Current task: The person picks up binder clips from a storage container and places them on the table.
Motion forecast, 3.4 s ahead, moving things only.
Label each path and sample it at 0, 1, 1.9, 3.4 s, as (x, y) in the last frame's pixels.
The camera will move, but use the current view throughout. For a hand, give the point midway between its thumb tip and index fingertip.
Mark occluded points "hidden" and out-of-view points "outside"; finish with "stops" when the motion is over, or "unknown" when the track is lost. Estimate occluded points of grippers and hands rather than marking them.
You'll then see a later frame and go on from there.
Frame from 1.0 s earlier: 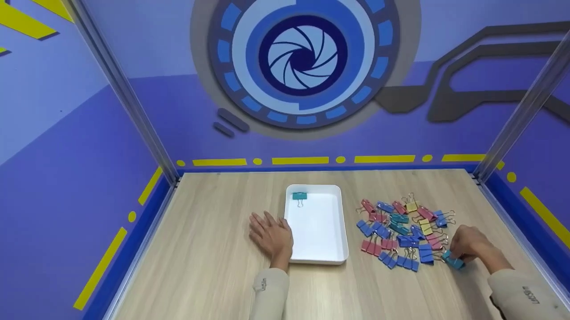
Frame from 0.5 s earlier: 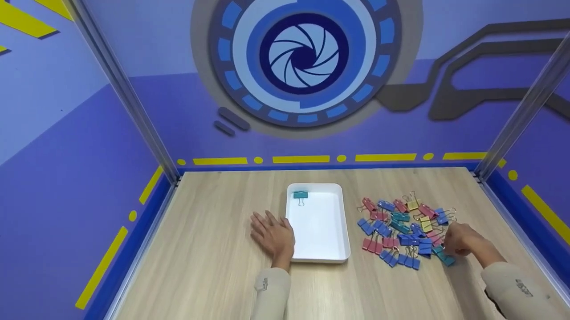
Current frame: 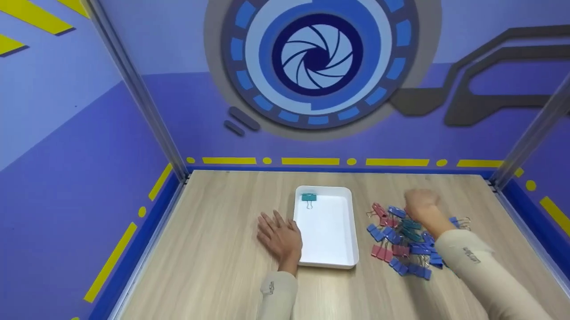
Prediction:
teal binder clip: (309, 197) (304, 203) hidden (404, 243)

